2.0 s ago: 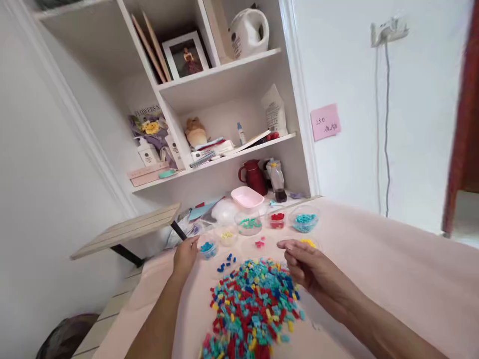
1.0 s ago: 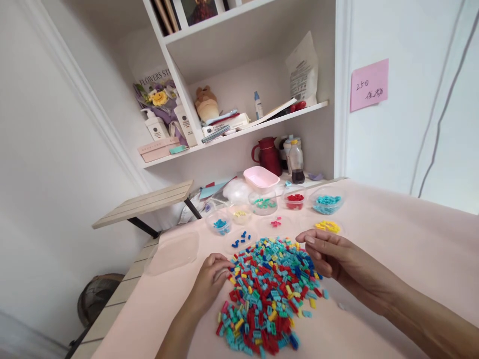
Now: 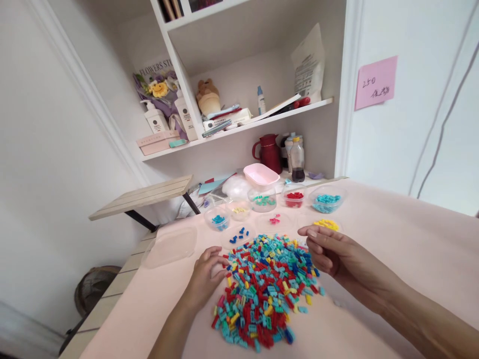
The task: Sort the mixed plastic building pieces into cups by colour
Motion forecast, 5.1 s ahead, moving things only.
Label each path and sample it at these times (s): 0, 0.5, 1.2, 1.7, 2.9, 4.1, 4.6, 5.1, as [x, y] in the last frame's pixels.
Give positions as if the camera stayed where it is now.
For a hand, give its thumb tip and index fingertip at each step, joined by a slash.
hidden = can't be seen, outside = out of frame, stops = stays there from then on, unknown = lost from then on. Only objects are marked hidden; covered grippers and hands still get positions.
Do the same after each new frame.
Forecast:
small blue building piece: hidden hidden hidden [220, 260] hidden hidden hidden [218, 249]
left hand: [227, 272]/[231, 267] [227, 267]/[232, 265] [223, 273]/[230, 271] [217, 261]/[220, 263] [219, 257]/[234, 250] [230, 265]/[238, 260] [232, 268]/[238, 264] [219, 254]/[220, 248]
right hand: [311, 232]/[301, 235] [338, 226]/[360, 252] [351, 263]/[357, 272] [348, 261]/[360, 276] [349, 260]/[360, 273] [350, 265]/[352, 268] [351, 266]/[352, 267] [350, 266]/[354, 271]

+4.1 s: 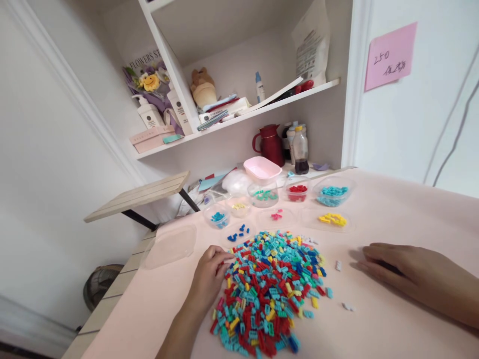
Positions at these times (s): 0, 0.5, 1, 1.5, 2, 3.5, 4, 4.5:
small blue building piece: hidden hidden [216, 249] [211, 246] [219, 230] hidden hidden hidden
left hand: [228, 265]/[237, 260] [231, 268]/[237, 263] [217, 254]/[218, 248] [211, 247]/[212, 244] [223, 231]/[220, 224] [224, 278]/[234, 278] [226, 279]/[235, 274] [216, 279]/[228, 273]
right hand: [359, 264]/[361, 266] [360, 265]/[360, 264] [359, 264]/[364, 269] [357, 261]/[364, 269] [358, 260]/[371, 272] [360, 265]/[357, 261] stops

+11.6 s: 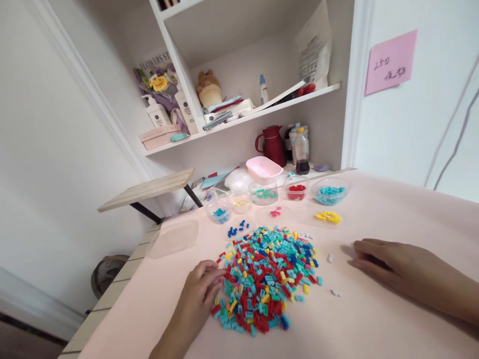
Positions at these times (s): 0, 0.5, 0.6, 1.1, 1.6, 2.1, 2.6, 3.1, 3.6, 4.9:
pile of mixed plastic building pieces: [266, 276] [266, 276] [266, 276] [265, 279] [270, 276] [270, 272] [265, 271] [265, 265] [262, 269] [262, 269]
left hand: [219, 282]/[227, 273] [222, 294]/[222, 262] [230, 305]/[230, 265] [222, 327]/[213, 269] outside/[255, 269] [271, 289]/[260, 243] outside/[303, 290] [291, 277]/[292, 242] [205, 242]/[209, 232] [211, 249]/[217, 247]
right hand: [353, 260]/[361, 264] [352, 260]/[356, 261] [352, 261]/[355, 263] [353, 261]/[368, 270] [354, 260]/[369, 269] [356, 260]/[372, 270] [356, 259]/[373, 269] [358, 259]/[374, 269] [355, 257]/[373, 267] [286, 222]/[280, 226]

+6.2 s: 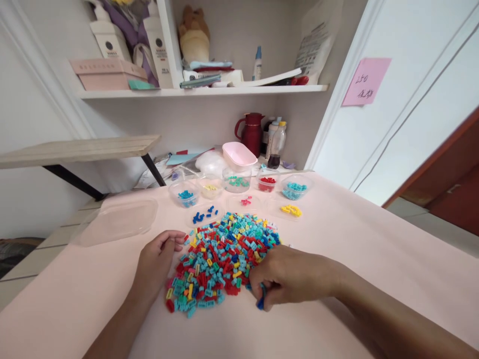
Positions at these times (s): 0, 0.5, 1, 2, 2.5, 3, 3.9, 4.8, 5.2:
dark blue building brick: [261, 302] [257, 234] [264, 227] [256, 227] [254, 228] [209, 210] hidden hidden hidden
left hand: [176, 240]/[184, 238] [175, 237]/[180, 237] [173, 238]/[178, 238] [172, 241]/[180, 240] [172, 238]/[179, 238] [166, 241]/[177, 239] [173, 239]/[180, 238] [179, 241]/[185, 240] [179, 240]/[185, 239]
right hand: [266, 313]/[263, 307] [260, 241]/[260, 238] [260, 236]/[261, 232] [257, 232]/[259, 230] [256, 233]/[256, 231] [212, 211]/[214, 211] [267, 216]/[263, 221] [271, 249]/[264, 242] [275, 251]/[275, 247]

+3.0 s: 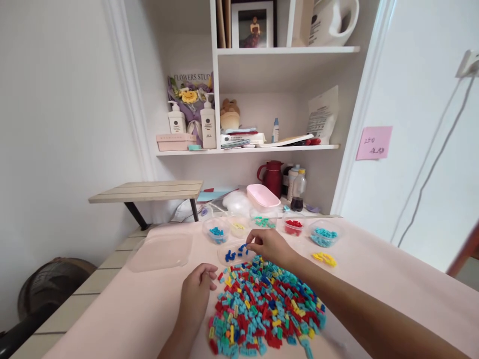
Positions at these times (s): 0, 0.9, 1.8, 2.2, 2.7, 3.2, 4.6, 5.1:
dark blue building brick: hidden hidden [303, 287] [307, 293] [301, 272] [243, 244] hidden hidden
left hand: [210, 272]/[217, 272] [216, 271]/[220, 272] [220, 274]/[224, 275] [221, 273]/[224, 274] [215, 277]/[223, 277] [209, 280]/[220, 277] [218, 270]/[218, 270] [219, 271]/[220, 272]
right hand: [249, 248]/[250, 248] [304, 259]/[300, 264] [311, 297]/[303, 289] [316, 300]/[315, 295] [303, 271]/[303, 268] [244, 243]/[246, 242] [334, 288]/[323, 284] [333, 302]/[314, 287]

